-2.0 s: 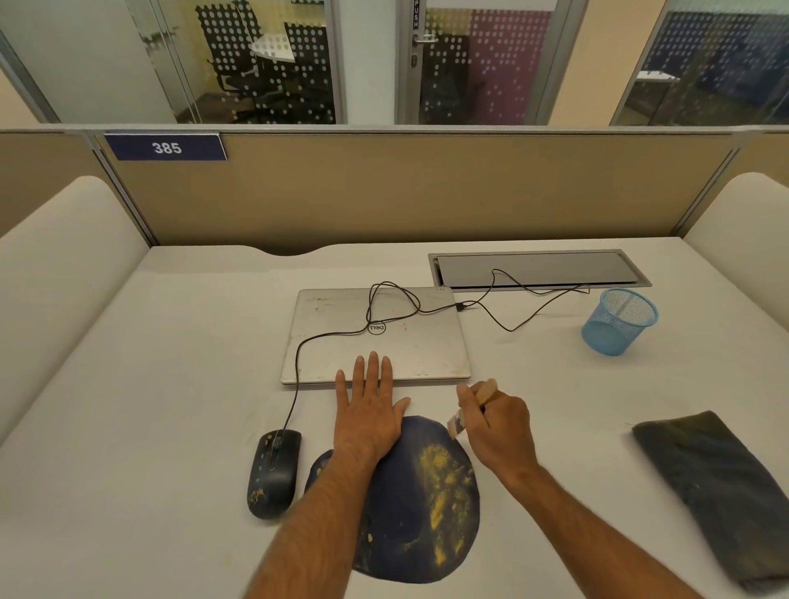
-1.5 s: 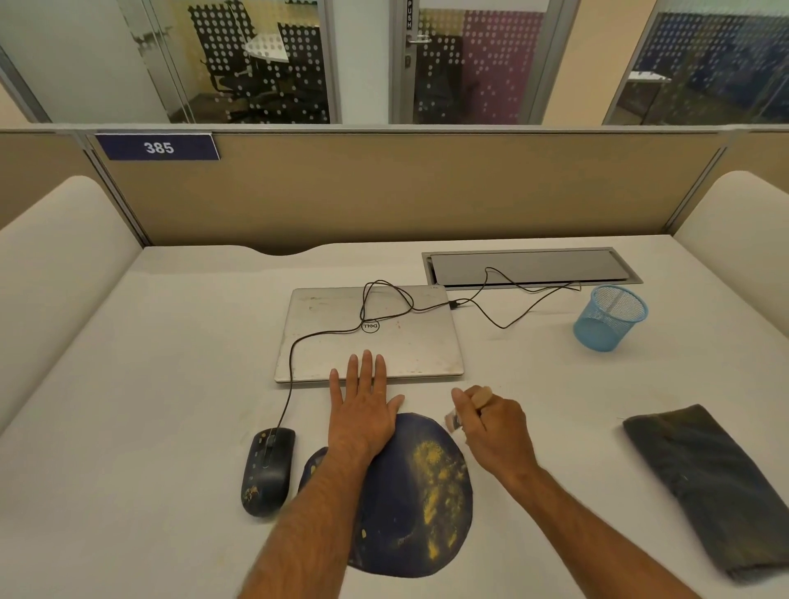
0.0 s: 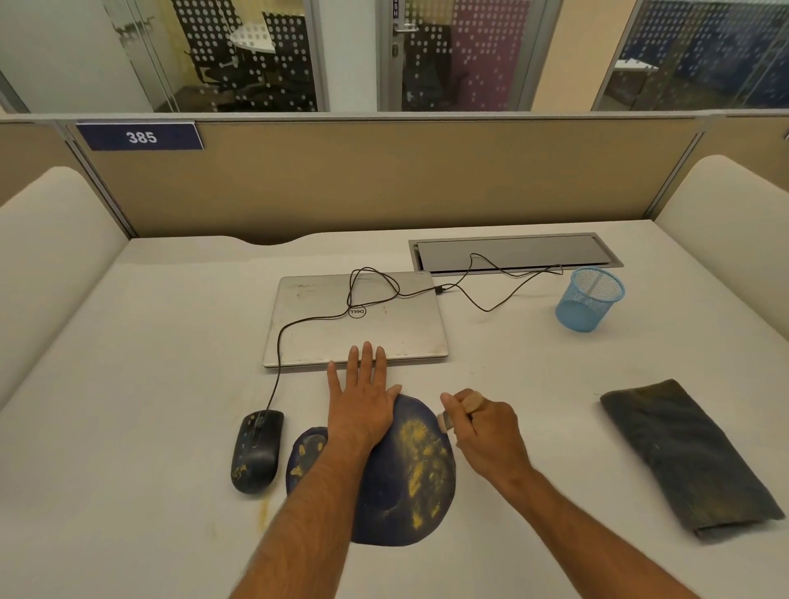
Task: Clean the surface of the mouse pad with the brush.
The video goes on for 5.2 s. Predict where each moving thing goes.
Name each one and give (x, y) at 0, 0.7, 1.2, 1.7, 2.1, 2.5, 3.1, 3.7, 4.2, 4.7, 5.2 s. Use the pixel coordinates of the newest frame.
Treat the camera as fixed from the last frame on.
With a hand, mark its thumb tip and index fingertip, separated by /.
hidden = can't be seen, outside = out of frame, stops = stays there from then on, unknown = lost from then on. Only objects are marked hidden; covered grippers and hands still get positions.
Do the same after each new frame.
small wooden-handled brush: (460, 411) (449, 399) (443, 403) (444, 402) (439, 402) (436, 402) (430, 385) (431, 396) (429, 381) (422, 385) (421, 399)
right hand: (447, 397)/(450, 420) (438, 378)/(440, 404) (430, 383)/(437, 416) (433, 373)/(438, 407) (426, 370)/(432, 405) (424, 368)/(430, 407) (416, 368)/(418, 396) (419, 367)/(425, 405) (417, 361)/(420, 395) (408, 371)/(409, 398) (410, 380)/(416, 413)

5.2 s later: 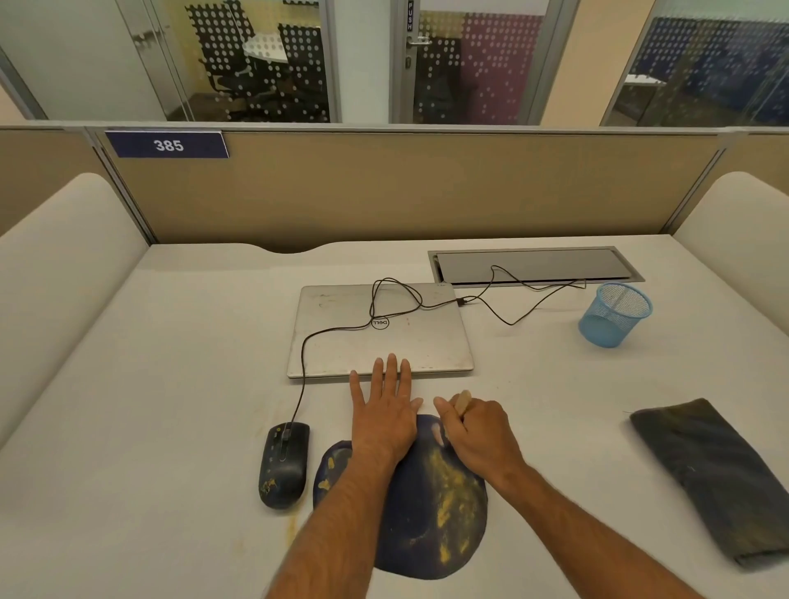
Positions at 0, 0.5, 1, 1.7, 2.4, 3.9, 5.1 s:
small wooden-handled brush: (452, 415) (460, 417) (454, 413) (454, 415) (452, 424) (497, 436) (497, 444)
left hand: (416, 394)/(399, 358) (416, 393)/(399, 357) (416, 395)/(396, 358) (416, 394)/(397, 358) (416, 394)/(397, 358) (431, 417)/(421, 391) (417, 414)/(419, 385)
right hand: (441, 395)/(447, 430) (447, 394)/(452, 431) (439, 398)/(441, 423) (440, 399)/(439, 420) (441, 401)/(444, 433) (487, 414)/(488, 442) (483, 416)/(487, 454)

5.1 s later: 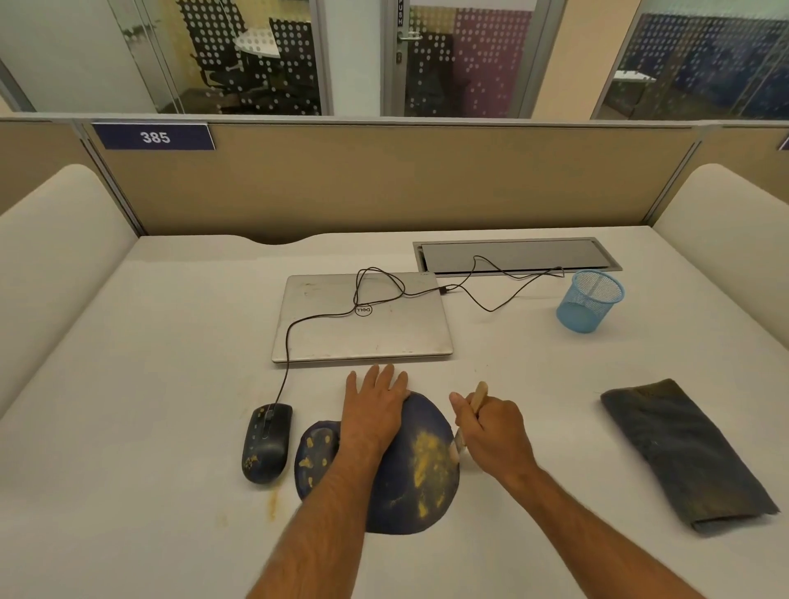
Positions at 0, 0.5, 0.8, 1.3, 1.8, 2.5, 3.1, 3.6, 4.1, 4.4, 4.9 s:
small wooden-handled brush: (469, 420) (468, 417) (473, 419) (461, 429) (462, 419) (457, 422) (450, 426) (452, 416) (440, 411) (443, 408) (435, 417)
right hand: (456, 394)/(460, 429) (455, 401)/(461, 423) (459, 401)/(462, 425) (449, 406)/(453, 438) (450, 395)/(454, 427) (448, 393)/(452, 429) (435, 398)/(444, 437) (441, 391)/(444, 420) (427, 395)/(432, 416) (429, 389)/(435, 413) (422, 398)/(429, 423)

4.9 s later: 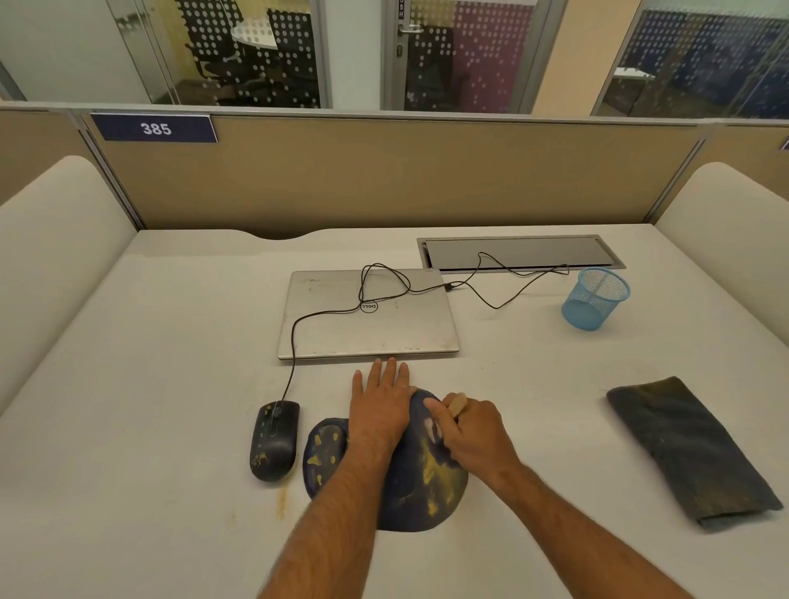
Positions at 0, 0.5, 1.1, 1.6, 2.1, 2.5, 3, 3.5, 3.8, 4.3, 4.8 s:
small wooden-handled brush: (445, 415) (453, 422) (443, 421) (449, 432) (450, 428) (445, 438) (436, 473) (435, 464) (432, 476) (441, 447) (475, 432)
right hand: (433, 396)/(439, 421) (442, 390)/(444, 426) (430, 404)/(434, 426) (438, 401)/(439, 435) (439, 404)/(439, 429) (431, 417)/(436, 444) (420, 437)/(426, 475) (423, 437)/(428, 469) (419, 441)/(421, 480) (426, 431)/(429, 453) (467, 411)/(463, 434)

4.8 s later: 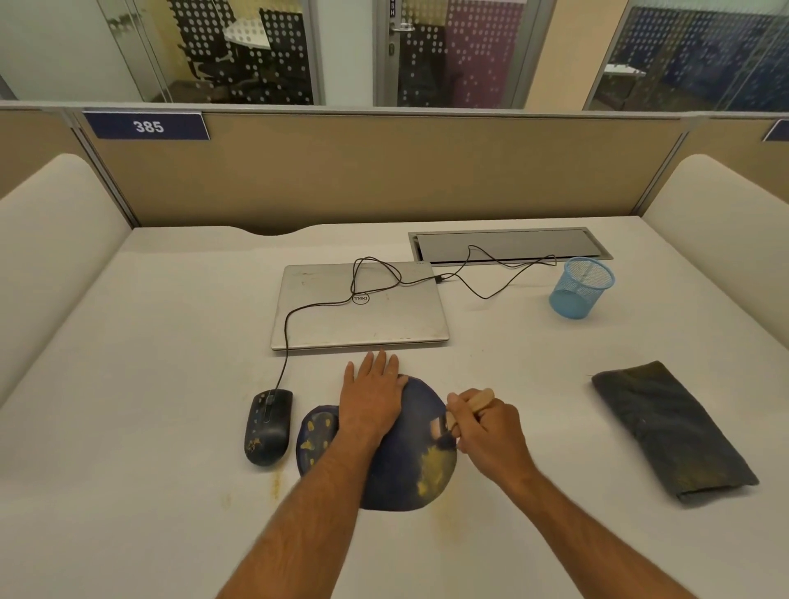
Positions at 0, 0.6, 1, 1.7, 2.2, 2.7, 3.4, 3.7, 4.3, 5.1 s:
small wooden-handled brush: (461, 414) (470, 411) (468, 423) (470, 421) (468, 435) (464, 416) (462, 421) (460, 428) (449, 444) (448, 452)
right hand: (453, 394)/(450, 416) (459, 399)/(457, 421) (457, 405)/(459, 432) (457, 405)/(456, 427) (456, 404)/(459, 440) (452, 396)/(451, 418) (452, 395)/(452, 424) (449, 399)/(448, 431) (434, 415)/(441, 450) (437, 419)/(441, 456)

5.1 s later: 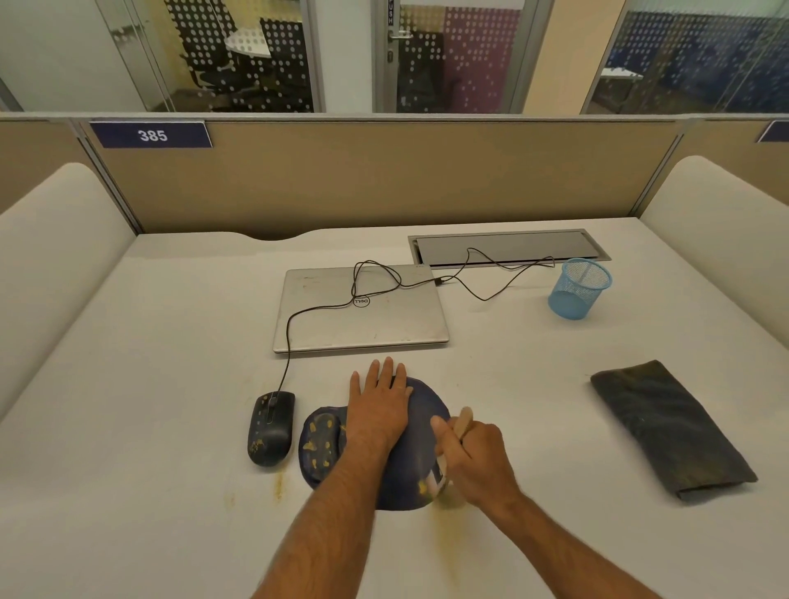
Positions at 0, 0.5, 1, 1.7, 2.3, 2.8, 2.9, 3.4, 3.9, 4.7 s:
small wooden-handled brush: (449, 451) (446, 436) (440, 461) (459, 462) (467, 438) (459, 455) (454, 451) (450, 470) (441, 457) (502, 388)
right hand: (437, 418)/(441, 455) (434, 418)/(433, 439) (427, 435)/(437, 473) (448, 428)/(456, 470) (456, 421)/(460, 454) (445, 427)/(451, 465) (440, 432)/(449, 466) (431, 437)/(440, 477) (423, 439)/(437, 473) (496, 378)/(488, 384)

